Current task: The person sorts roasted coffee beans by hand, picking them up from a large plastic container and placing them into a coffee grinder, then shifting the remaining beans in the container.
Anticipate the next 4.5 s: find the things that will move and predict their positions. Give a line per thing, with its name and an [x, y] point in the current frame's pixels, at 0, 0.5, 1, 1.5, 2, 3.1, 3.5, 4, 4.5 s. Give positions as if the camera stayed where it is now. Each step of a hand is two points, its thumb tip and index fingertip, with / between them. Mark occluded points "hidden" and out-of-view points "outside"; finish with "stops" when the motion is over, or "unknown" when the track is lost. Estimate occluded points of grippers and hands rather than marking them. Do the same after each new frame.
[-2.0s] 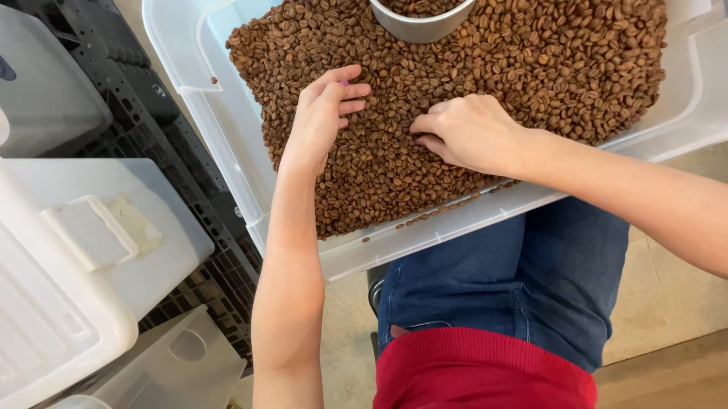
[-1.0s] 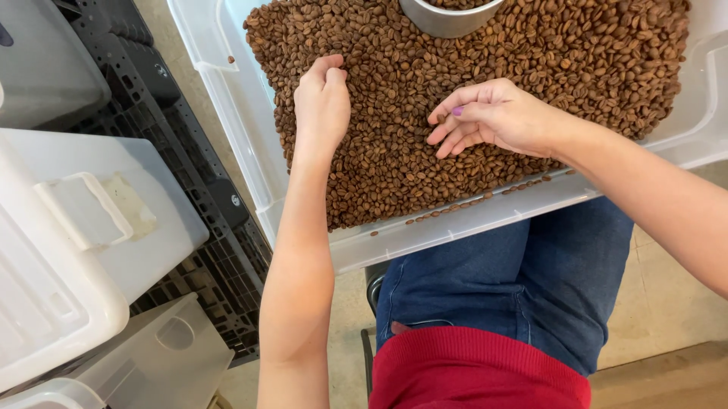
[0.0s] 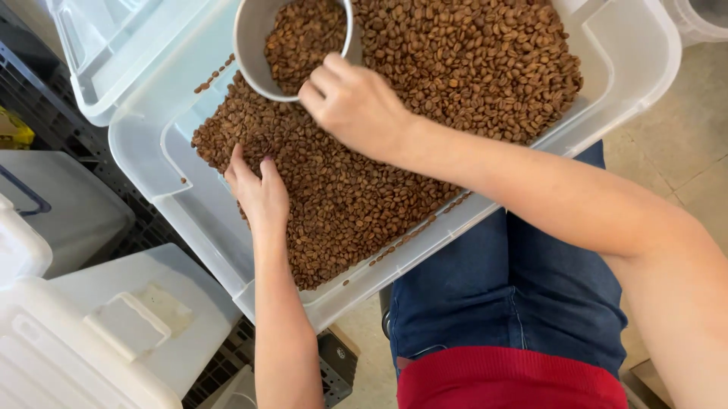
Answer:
pile of roasted coffee beans: [392, 153] [375, 132] [376, 132] [372, 137] [375, 139] [381, 137] stops
left hand: [267, 163]/[241, 146] [280, 167]/[262, 170] [281, 158]/[297, 166] [274, 164]/[302, 174] [269, 174]/[293, 181] [253, 174]/[265, 172] [250, 175]/[261, 169] [256, 175]/[262, 175] [260, 173]/[266, 174]
right hand: [323, 88]/[314, 83] [466, 62]/[477, 15] [375, 151]/[389, 162] [325, 194]/[313, 163] [499, 65]/[496, 35] [448, 130]/[445, 98] [434, 137]/[430, 113] [369, 171]/[360, 163] [359, 160]/[341, 163]

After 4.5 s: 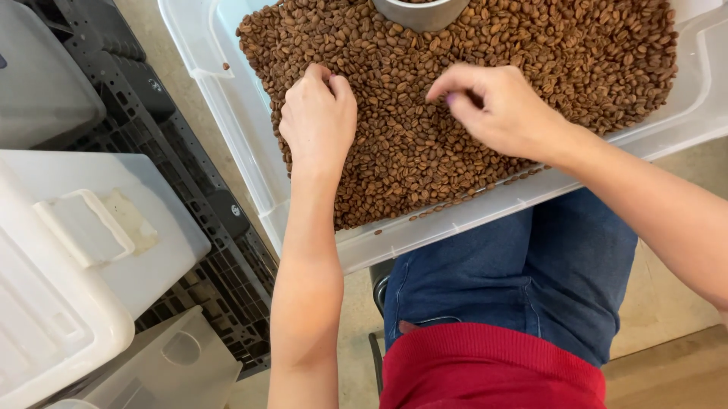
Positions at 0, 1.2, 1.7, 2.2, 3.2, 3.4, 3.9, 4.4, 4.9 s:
single roasted coffee bean: hidden [432, 108] [449, 58] [418, 38] hidden hidden hidden hidden hidden
left hand: [332, 81]/[331, 87] [334, 85]/[332, 88] [334, 85]/[333, 89] [339, 84]/[331, 83] [391, 106]/[385, 78] stops
right hand: [458, 100]/[433, 99] [444, 108]/[433, 111] [455, 59]/[453, 57] [437, 57]/[425, 52] [423, 82]/[426, 82] [426, 79]/[424, 81] [449, 64]/[436, 73] outside [526, 6]/[520, 2]

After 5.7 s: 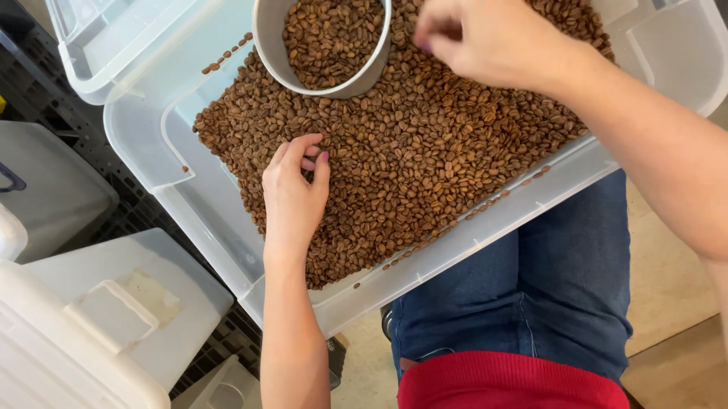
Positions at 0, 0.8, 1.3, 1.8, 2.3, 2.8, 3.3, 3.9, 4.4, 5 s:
single roasted coffee bean: hidden [425, 57] outside [371, 24] hidden hidden hidden hidden hidden hidden
left hand: [323, 159]/[319, 140] [325, 160]/[318, 141] [324, 162]/[318, 144] [326, 166]/[318, 148] [324, 161]/[320, 146] [303, 156]/[305, 135] [308, 157]/[308, 137] [311, 158]/[311, 139] [317, 161]/[312, 141] [319, 166]/[315, 143]
right hand: [441, 55]/[428, 59] [432, 56]/[430, 55] outside/[338, 2] [380, 22]/[354, 28] outside [493, 45]/[477, 24] [474, 100]/[465, 87] [417, 52]/[407, 41] [493, 82]/[482, 78] [572, 26]/[562, 15]

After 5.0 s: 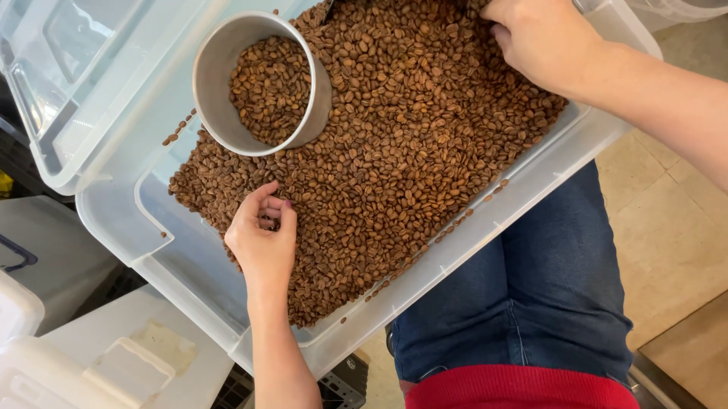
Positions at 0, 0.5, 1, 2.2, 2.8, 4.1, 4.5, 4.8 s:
left hand: [284, 208]/[276, 188] [285, 209]/[278, 189] [286, 212]/[277, 190] [237, 195]/[226, 179] [241, 196]/[231, 185] [249, 198]/[241, 187] [249, 201]/[240, 187] [247, 203]/[231, 184]
right hand: [497, 32]/[485, 24] [486, 35]/[490, 36] [344, 105]/[342, 108] [325, 196]/[336, 161] [424, 197]/[408, 197] [384, 133]/[378, 129] [395, 113]/[385, 131] [388, 119]/[375, 130]

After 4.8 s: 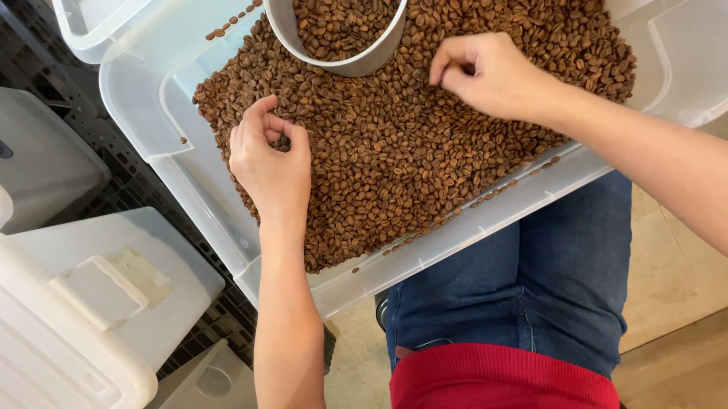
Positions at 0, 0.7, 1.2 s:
right hand: [453, 79]/[435, 88] [427, 110]/[419, 106] [424, 100]/[417, 97]

